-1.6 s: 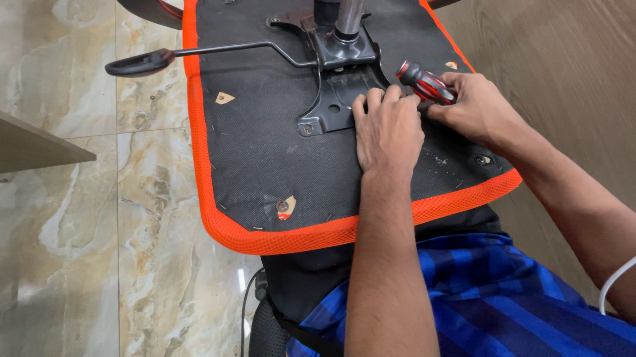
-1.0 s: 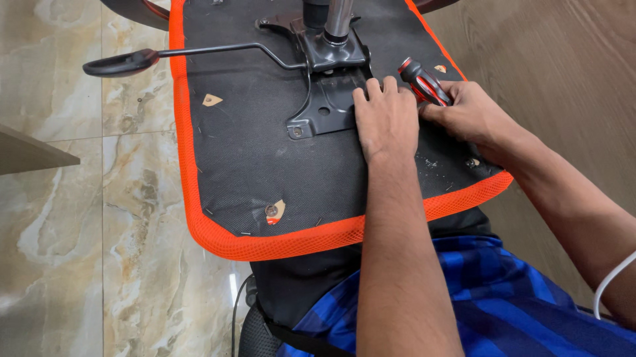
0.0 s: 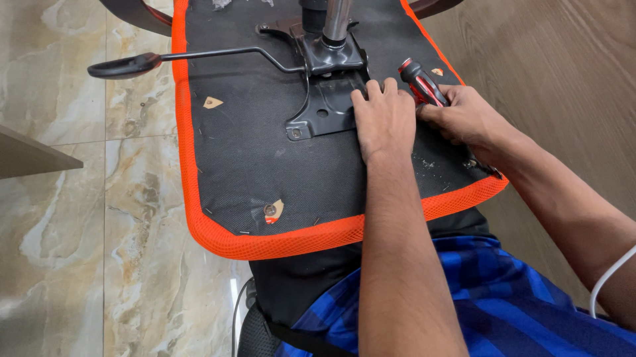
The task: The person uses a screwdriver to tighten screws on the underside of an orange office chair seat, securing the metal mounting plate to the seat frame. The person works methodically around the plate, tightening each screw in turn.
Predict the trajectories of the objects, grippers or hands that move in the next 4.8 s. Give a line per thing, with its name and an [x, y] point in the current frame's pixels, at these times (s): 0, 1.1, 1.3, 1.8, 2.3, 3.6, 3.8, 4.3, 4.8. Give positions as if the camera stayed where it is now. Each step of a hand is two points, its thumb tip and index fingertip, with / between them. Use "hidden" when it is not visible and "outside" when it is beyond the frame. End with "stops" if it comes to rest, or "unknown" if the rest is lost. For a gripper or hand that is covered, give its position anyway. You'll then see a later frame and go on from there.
red and black screwdriver: [432, 95] [413, 98] [413, 95] [414, 98] [428, 92] [428, 91] [428, 87] [433, 97] [446, 87]
left hand: [400, 107]/[394, 104] [383, 90]/[380, 103] [381, 90]/[377, 103] [382, 94]/[378, 103] [405, 119]/[404, 113] [401, 102]/[395, 92] [406, 105]/[403, 90] [404, 99]/[396, 95] [419, 80]/[406, 90]
right hand: [416, 112]/[418, 114] [409, 114]/[411, 100] [408, 116]/[407, 93] [406, 114]/[416, 108] [412, 109]/[411, 107] [419, 110]/[416, 108] [419, 108]/[415, 106] [416, 112]/[419, 108] [425, 95]/[431, 95]

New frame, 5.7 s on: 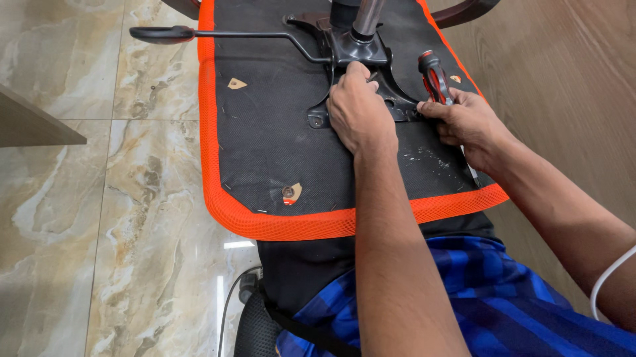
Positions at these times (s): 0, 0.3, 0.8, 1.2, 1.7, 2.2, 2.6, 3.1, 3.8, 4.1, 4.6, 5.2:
red and black screwdriver: [442, 95] [440, 93] [431, 94] [430, 91] [447, 95] [449, 93] [448, 92] [448, 91] [434, 90] [431, 92] [434, 83] [436, 73]
left hand: [369, 87]/[366, 78] [365, 88]/[360, 80] [403, 118]/[399, 101] [419, 122]/[412, 113] [420, 108]/[417, 105] [421, 106]/[412, 103] [419, 112]/[424, 88] [418, 109]/[410, 103] [421, 87]/[408, 106] [412, 82]/[404, 100] [412, 112]/[410, 98] [406, 93]/[407, 80]
right hand: [418, 106]/[433, 107] [417, 106]/[432, 105] [412, 109]/[431, 117] [420, 112]/[428, 107] [432, 112]/[431, 106] [431, 110]/[431, 104] [430, 109]/[430, 104] [432, 109]/[433, 103] [419, 106]/[422, 109] [424, 111]/[431, 108] [428, 105]/[424, 93] [414, 92]/[419, 85]

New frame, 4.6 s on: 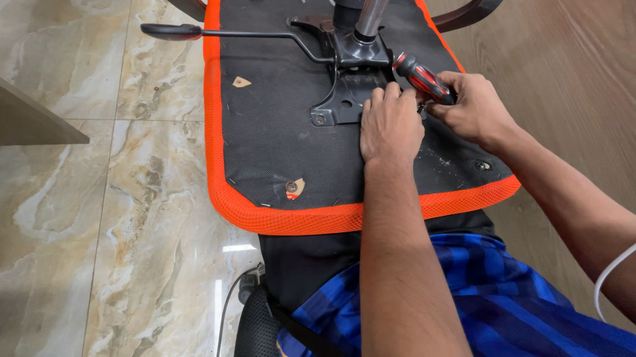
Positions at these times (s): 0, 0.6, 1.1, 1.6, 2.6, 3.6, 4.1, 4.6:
red and black screwdriver: [435, 87] [438, 77] [368, 84] [375, 79] [393, 38] [366, 20] stops
left hand: [414, 115]/[412, 101] [409, 95]/[409, 83] [351, 115]/[352, 95] [315, 110]/[317, 100] [322, 111]/[324, 108] [333, 105]/[321, 87] [327, 107]/[327, 87] [328, 107]/[330, 90]
right hand: [429, 108]/[425, 97] [416, 95]/[421, 88] [349, 109]/[346, 98] [358, 82]/[366, 89] [402, 15]/[390, 27] [347, 23]/[360, 4] [357, 27]/[356, 1] [347, 23]/[345, 1]

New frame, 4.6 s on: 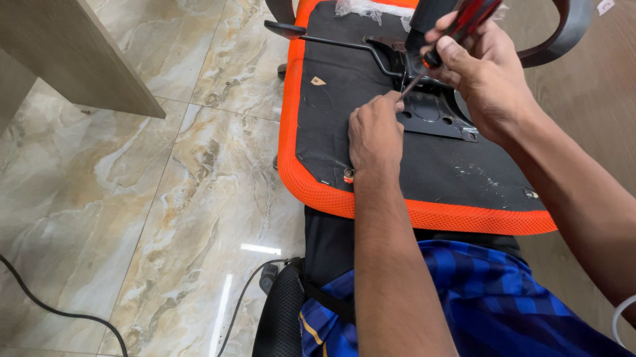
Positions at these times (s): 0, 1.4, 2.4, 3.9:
right hand: [438, 38]/[437, 19] [413, 56]/[435, 43] [416, 60]/[429, 43] [429, 65]/[424, 43]

